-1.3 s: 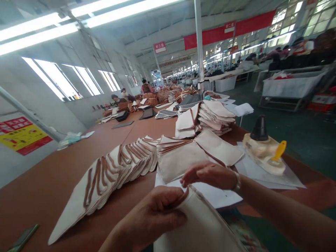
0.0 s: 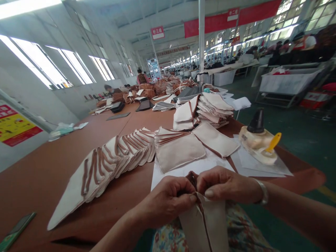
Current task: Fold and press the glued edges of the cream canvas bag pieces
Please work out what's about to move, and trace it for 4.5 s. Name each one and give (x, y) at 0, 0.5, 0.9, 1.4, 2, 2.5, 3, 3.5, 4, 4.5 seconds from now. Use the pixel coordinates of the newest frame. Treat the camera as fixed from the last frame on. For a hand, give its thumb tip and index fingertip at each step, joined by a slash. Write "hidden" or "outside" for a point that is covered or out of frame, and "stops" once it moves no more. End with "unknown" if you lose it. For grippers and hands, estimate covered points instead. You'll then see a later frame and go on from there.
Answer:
cream canvas bag piece with brown lining: (204, 223) (207, 222) (208, 225) (210, 228) (209, 225) (211, 225) stops
left hand: (198, 201)/(195, 205) (195, 198)/(194, 203) (194, 198)/(193, 200) (188, 197)/(191, 200) (192, 191)/(193, 196) (195, 194)/(198, 197) (193, 192)/(196, 201) (191, 192)/(197, 193) (198, 198)/(201, 204) (207, 198)/(203, 204)
right hand: (206, 193)/(205, 201) (201, 196)/(202, 197) (204, 195)/(203, 197) (202, 196)/(200, 197) (205, 194)/(199, 195) (203, 190)/(200, 192) (203, 195)/(202, 199) (206, 194)/(205, 197) (209, 196)/(204, 200) (216, 188)/(208, 189)

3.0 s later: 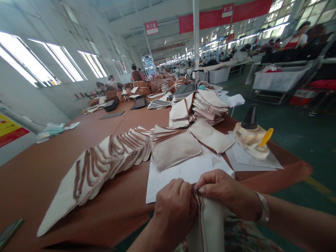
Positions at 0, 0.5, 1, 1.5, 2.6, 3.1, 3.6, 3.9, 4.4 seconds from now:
cream canvas bag piece with brown lining: (206, 224) (206, 221) (206, 222) (207, 222) (210, 227) (190, 218) (186, 211) (197, 218) (206, 218)
left hand: (188, 190)/(191, 199) (186, 190)/(191, 191) (192, 195)/(196, 201) (201, 195)/(197, 202) (203, 194)/(196, 205) (190, 212)/(178, 214) (164, 205)/(170, 196) (189, 213)/(185, 200) (202, 207)/(192, 204)
right hand: (198, 193)/(197, 196) (201, 191)/(199, 195) (203, 193)/(198, 198) (210, 185)/(202, 187) (202, 196)/(210, 200) (200, 176)/(195, 168) (198, 179)/(200, 178) (195, 193)/(193, 186) (201, 190)/(208, 198)

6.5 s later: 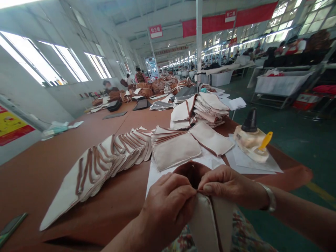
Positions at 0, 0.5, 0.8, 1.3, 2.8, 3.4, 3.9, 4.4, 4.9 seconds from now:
cream canvas bag piece with brown lining: (209, 221) (210, 223) (211, 224) (209, 218) (182, 109) stops
cream canvas bag piece with brown lining: (177, 150) (177, 150) (177, 150) (177, 150) (178, 148) (183, 192) (188, 216) (189, 221) (196, 218)
left hand: (193, 198)/(197, 197) (194, 194)/(198, 199) (193, 198)/(197, 205) (199, 199)/(200, 202) (182, 139)/(181, 138) (174, 186)/(172, 191) (169, 207)/(182, 198) (191, 202)/(189, 202) (187, 195)/(186, 202)
right hand: (203, 191)/(202, 200) (203, 193)/(201, 202) (204, 195)/(202, 204) (209, 198)/(207, 204) (199, 137)/(199, 138) (195, 173)/(180, 169) (190, 189)/(189, 193) (191, 188)/(194, 197) (190, 193)/(195, 193)

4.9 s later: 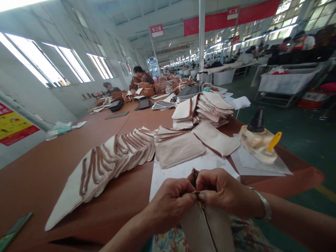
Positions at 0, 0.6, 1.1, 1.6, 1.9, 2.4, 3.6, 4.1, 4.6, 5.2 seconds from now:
cream canvas bag piece with brown lining: (207, 225) (208, 229) (215, 229) (211, 227) (214, 227) (219, 230) (222, 230) (223, 223) (196, 216) (219, 231)
left hand: (196, 199)/(195, 206) (204, 195)/(198, 206) (205, 200)/(197, 211) (195, 191)/(189, 212) (196, 205)/(192, 214) (201, 210)/(201, 210) (208, 211)/(202, 214) (201, 219)/(188, 217) (166, 212)/(162, 203) (212, 219)/(199, 204)
right hand: (198, 198)/(204, 198) (211, 202)/(210, 211) (210, 200)/(216, 208) (211, 199)/(218, 206) (212, 194)/(219, 201) (212, 198)/(222, 203) (218, 197)/(215, 203) (224, 177)/(226, 182) (208, 175)/(213, 177) (211, 210)/(215, 207)

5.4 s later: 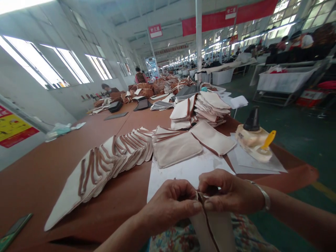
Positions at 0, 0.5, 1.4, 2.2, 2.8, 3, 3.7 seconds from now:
cream canvas bag piece with brown lining: (211, 225) (213, 227) (215, 228) (213, 230) (212, 233) (210, 228) (216, 231)
left hand: (205, 210)/(196, 207) (202, 203)/(200, 209) (194, 196)/(198, 203) (205, 203)/(203, 213) (208, 200)/(204, 210) (208, 204)/(202, 211) (211, 217)/(209, 213)
right hand: (209, 212)/(210, 204) (206, 204)/(208, 199) (205, 200)/(204, 204) (211, 199)/(209, 203) (222, 214)/(213, 209) (223, 188)/(212, 187) (219, 212)/(217, 210)

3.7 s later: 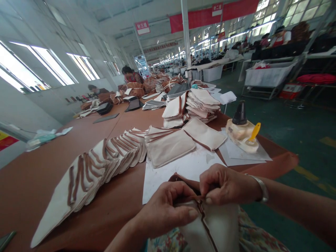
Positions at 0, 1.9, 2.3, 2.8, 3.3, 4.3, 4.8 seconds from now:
cream canvas bag piece with brown lining: (209, 224) hidden (172, 102) stops
cream canvas bag piece with brown lining: (171, 149) (171, 149) (169, 146) (173, 144) (170, 201) (184, 208) (187, 209)
left hand: (200, 212)/(199, 208) (151, 181)/(148, 173) (169, 136)/(166, 132) (174, 142)/(176, 142) (160, 191)/(162, 188) (178, 192)/(179, 193) (175, 188)/(178, 195)

